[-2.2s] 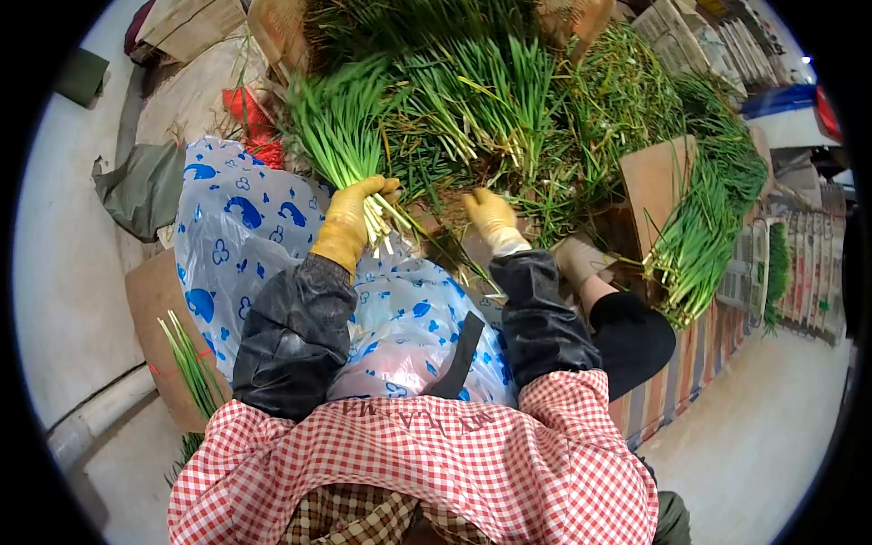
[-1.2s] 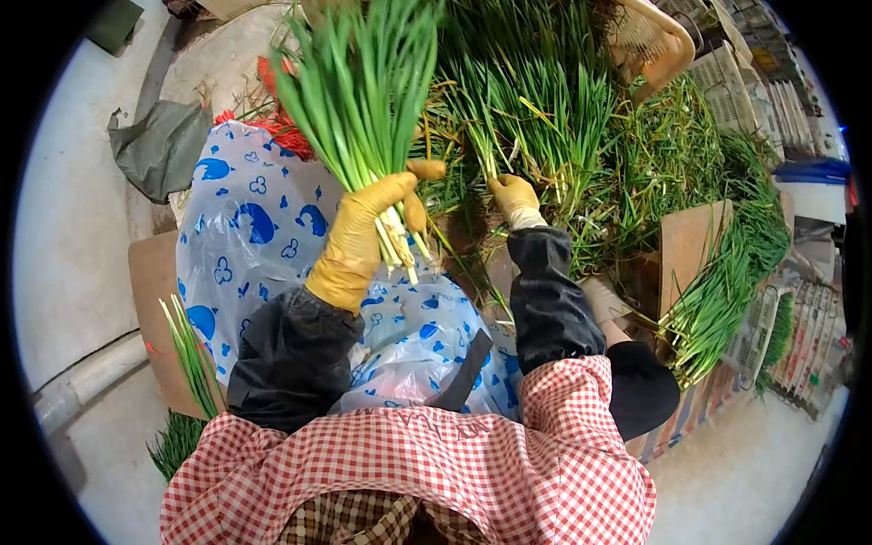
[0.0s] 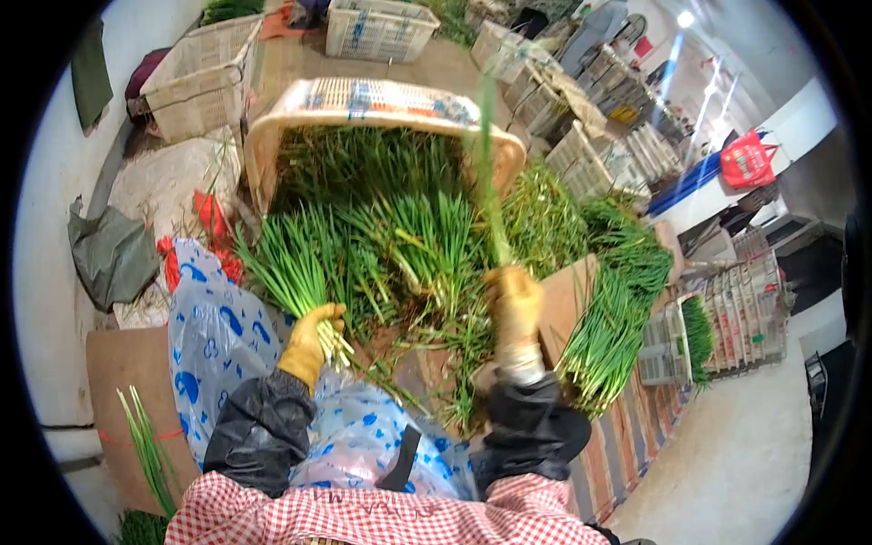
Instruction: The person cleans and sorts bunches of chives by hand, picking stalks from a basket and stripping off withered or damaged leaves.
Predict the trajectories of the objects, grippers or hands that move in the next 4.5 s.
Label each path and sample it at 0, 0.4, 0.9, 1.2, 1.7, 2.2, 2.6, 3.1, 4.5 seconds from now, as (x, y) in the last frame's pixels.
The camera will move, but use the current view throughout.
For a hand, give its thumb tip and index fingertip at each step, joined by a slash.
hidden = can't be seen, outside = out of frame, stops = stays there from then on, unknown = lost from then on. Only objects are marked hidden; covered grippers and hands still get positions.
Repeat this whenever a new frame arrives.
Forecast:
bunch of cleaned chives: (300, 282) (311, 280) (319, 276) (312, 283) (314, 284) (320, 279) (315, 278) (315, 280) (306, 278)
chive stalk: (489, 191) (329, 281) (341, 274) (339, 284) hidden hidden hidden hidden hidden
left hand: (330, 306)/(339, 307) (348, 309)/(360, 312) (350, 318)/(359, 318) (343, 307)/(352, 310) (344, 308)/(354, 307) (354, 320)/(361, 323) (349, 318)/(357, 318) (349, 320)/(353, 320) (340, 304)/(345, 301)
right hand: (505, 268)/(496, 278) (357, 330)/(367, 337) (375, 286)/(361, 294) (368, 303)/(359, 305) (401, 324)/(397, 322) (369, 299)/(372, 275) (449, 300)/(445, 304) (365, 310)/(359, 315) (347, 346)/(354, 338)

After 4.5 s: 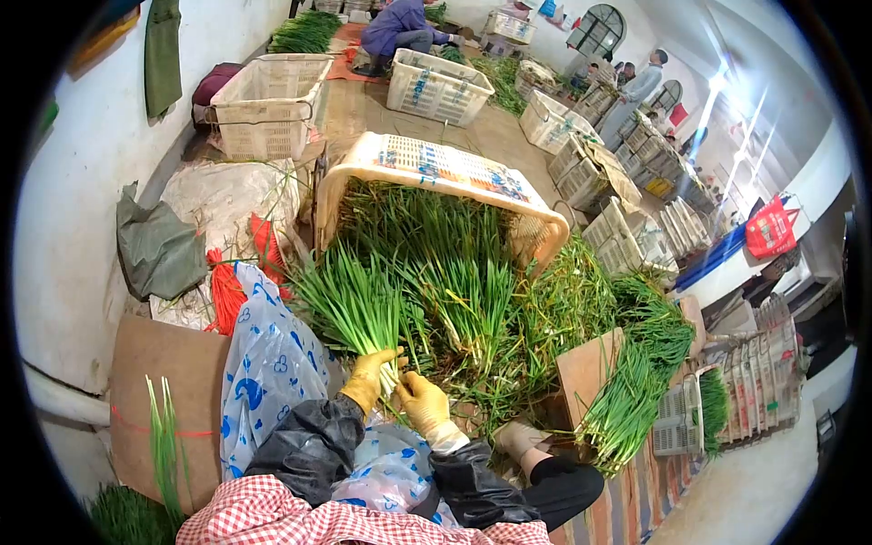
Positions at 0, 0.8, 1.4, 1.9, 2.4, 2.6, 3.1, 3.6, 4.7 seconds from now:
bunch of cleaned chives: (362, 320) (376, 324) (378, 330) (381, 330) (394, 333) (410, 323) (357, 329) (364, 329) (349, 329)
chive stalk: hidden hidden hidden hidden hidden hidden (477, 326) (452, 331) (399, 340)
left hand: (391, 349)/(395, 347) (399, 342)/(408, 349) (395, 347)/(412, 358) (391, 342)/(409, 344) (423, 370)/(423, 366) (419, 379)/(420, 368) (385, 353)/(387, 358) (387, 359)/(389, 362) (378, 356)/(378, 357)
right hand: (396, 387)/(402, 381) (426, 371)/(435, 370) (407, 370)/(398, 386) (411, 385)/(408, 394) (438, 367)/(405, 369) (445, 342)/(420, 343) (471, 358)/(479, 359) (447, 361)/(446, 371) (404, 360)/(404, 368)

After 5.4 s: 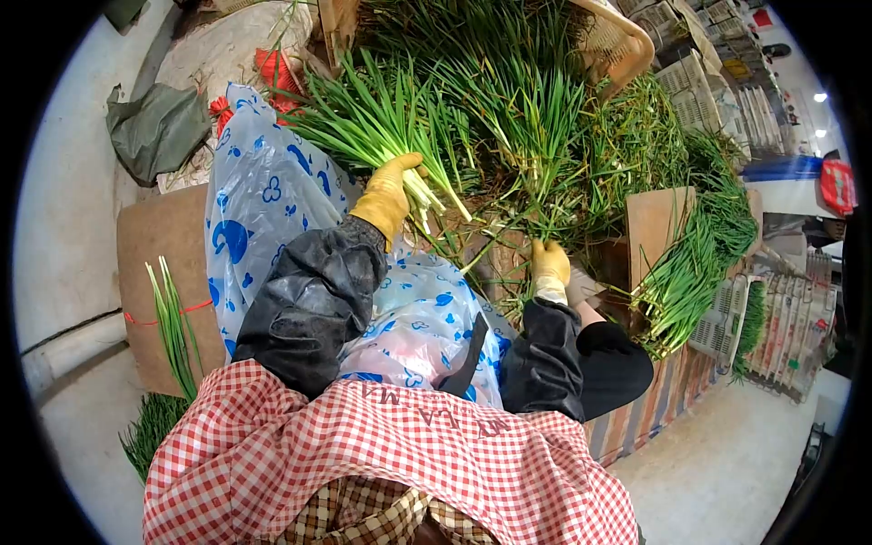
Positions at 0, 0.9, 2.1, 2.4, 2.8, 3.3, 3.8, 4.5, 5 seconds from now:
bunch of cleaned chives: (384, 134) (415, 152) (386, 133) (503, 144) (446, 96) (367, 70) (343, 53) (371, 94) (351, 102)
chive stalk: hidden hidden hidden hidden hidden (466, 135) (472, 163) (422, 134) hidden
left hand: (418, 157)/(416, 161) (438, 186)/(446, 193) (421, 165)/(431, 167) (480, 264)/(489, 247) (455, 178)/(457, 175) (408, 91)/(415, 98) (398, 90)/(405, 95) (411, 132)/(421, 135) (395, 129)/(396, 128)
right hand: (535, 237)/(541, 250) (454, 197)/(457, 205) (534, 238)/(534, 251) (527, 185)/(496, 180) (531, 79)/(512, 74) (466, 163)/(477, 170) (498, 209)/(498, 225) (430, 204)/(426, 218) (557, 185)/(532, 192)

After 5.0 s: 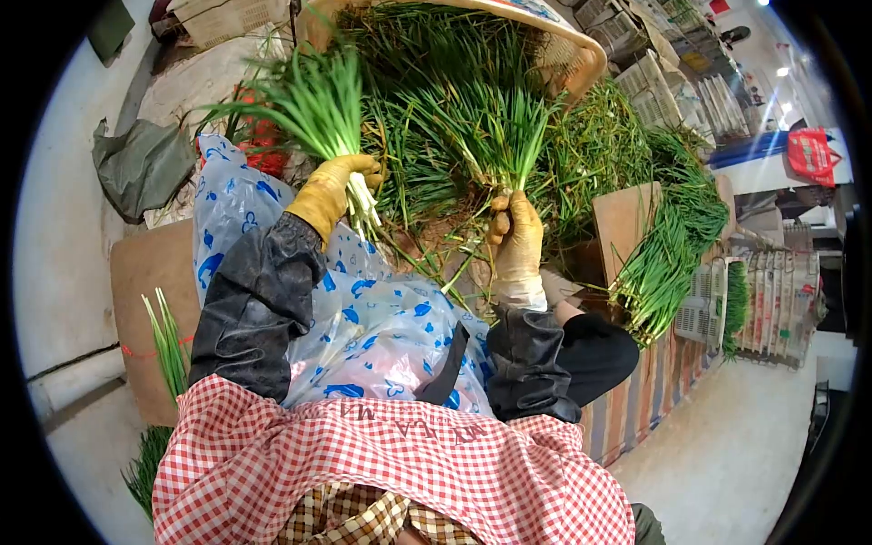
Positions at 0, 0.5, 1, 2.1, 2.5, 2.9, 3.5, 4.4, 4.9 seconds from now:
bunch of cleaned chives: (331, 134) (375, 142) (378, 137) (343, 132) (367, 153) (392, 153) (361, 145) (395, 165) (462, 124)
chive stalk: hidden hidden hidden (400, 188) (436, 182) (437, 209) (414, 202) hidden hidden
left hand: (373, 156)/(373, 156) (404, 174)/(413, 176) (405, 189)/(408, 188) (372, 153)/(375, 154) (398, 175)/(400, 179) (423, 191)/(425, 194) (397, 174)/(403, 172) (417, 241)/(419, 231) (407, 194)/(409, 166)
right hand: (522, 192)/(500, 202) (412, 220)/(404, 231) (427, 185)/(422, 189) (400, 222)/(413, 223) (454, 241)/(450, 250) (439, 233)/(433, 241) (501, 221)/(505, 211) (430, 186)/(431, 186) (483, 202)/(446, 191)

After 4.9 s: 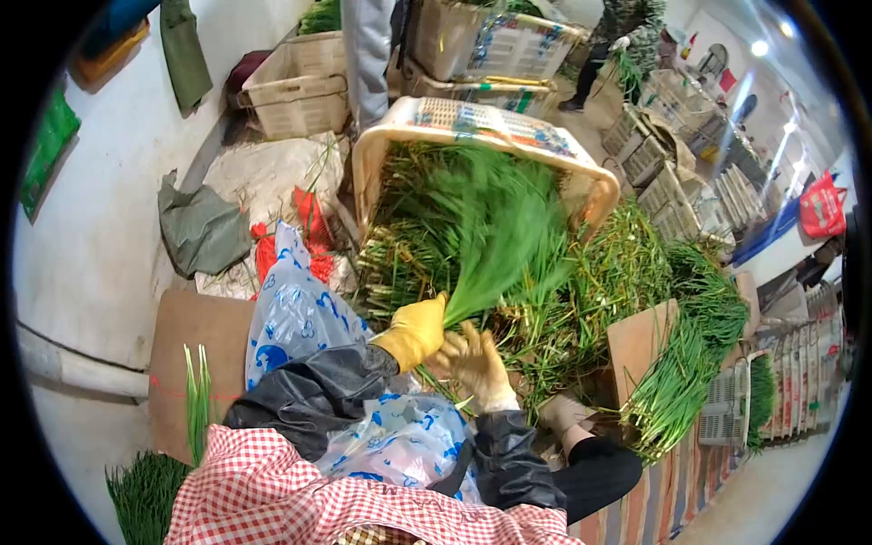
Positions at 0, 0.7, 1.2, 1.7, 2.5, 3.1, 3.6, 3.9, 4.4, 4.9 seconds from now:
bunch of cleaned chives: (484, 266) (454, 360) (451, 350) (456, 343) (497, 453) (462, 367) (381, 376) (398, 389) (404, 388) (394, 388)
left hand: (434, 324)/(438, 300) (440, 325)/(471, 313) (380, 212)/(399, 183) (461, 290)/(474, 291) (480, 438)/(514, 418) (459, 400)/(451, 404) (367, 419)/(383, 400) (385, 440)/(399, 400) (386, 444)/(398, 401) (378, 436)/(396, 406)
right hand: (496, 335)/(466, 324) (536, 289)/(525, 250) (469, 366)/(438, 374) (470, 337)/(448, 336) (493, 412)/(493, 424) (578, 343)/(584, 319) (526, 329)/(528, 313) (474, 347)/(468, 344) (465, 336)/(450, 334) (454, 331)/(445, 343)

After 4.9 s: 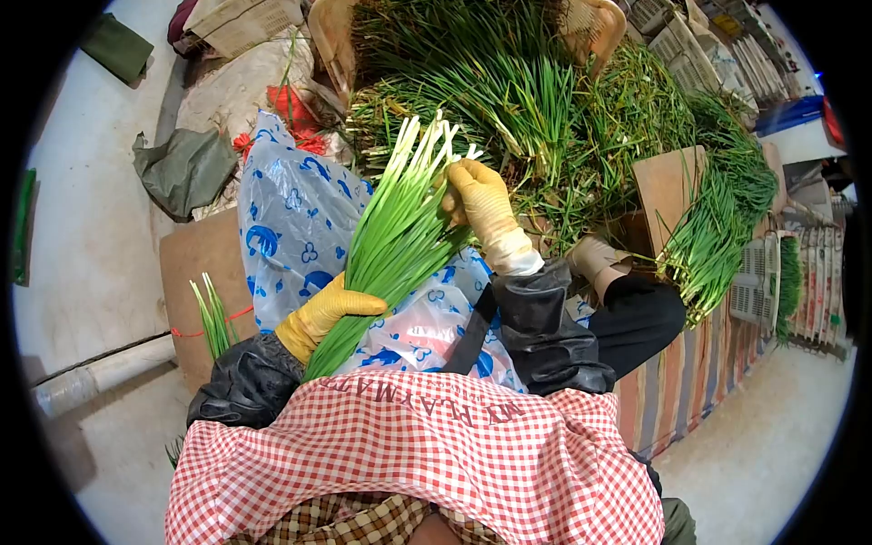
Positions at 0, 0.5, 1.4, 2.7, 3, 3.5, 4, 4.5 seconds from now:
bunch of cleaned chives: (392, 245) (404, 242) (406, 242) (391, 239) (386, 242) (380, 242) (375, 237) (423, 242)
left hand: (382, 306)/(400, 266) (394, 307)/(404, 265) (394, 309)/(402, 266) (357, 310)/(389, 290) (354, 300)/(387, 290) (365, 298)/(386, 281) (354, 292)/(379, 281) (377, 312)/(387, 247)
right hand: (451, 167)/(443, 182) (560, 153)/(566, 165) (464, 162)/(455, 178) (479, 183)/(459, 169) (466, 162)/(456, 170) (480, 173)/(477, 171) (647, 160)/(641, 158) (516, 152)/(447, 144)

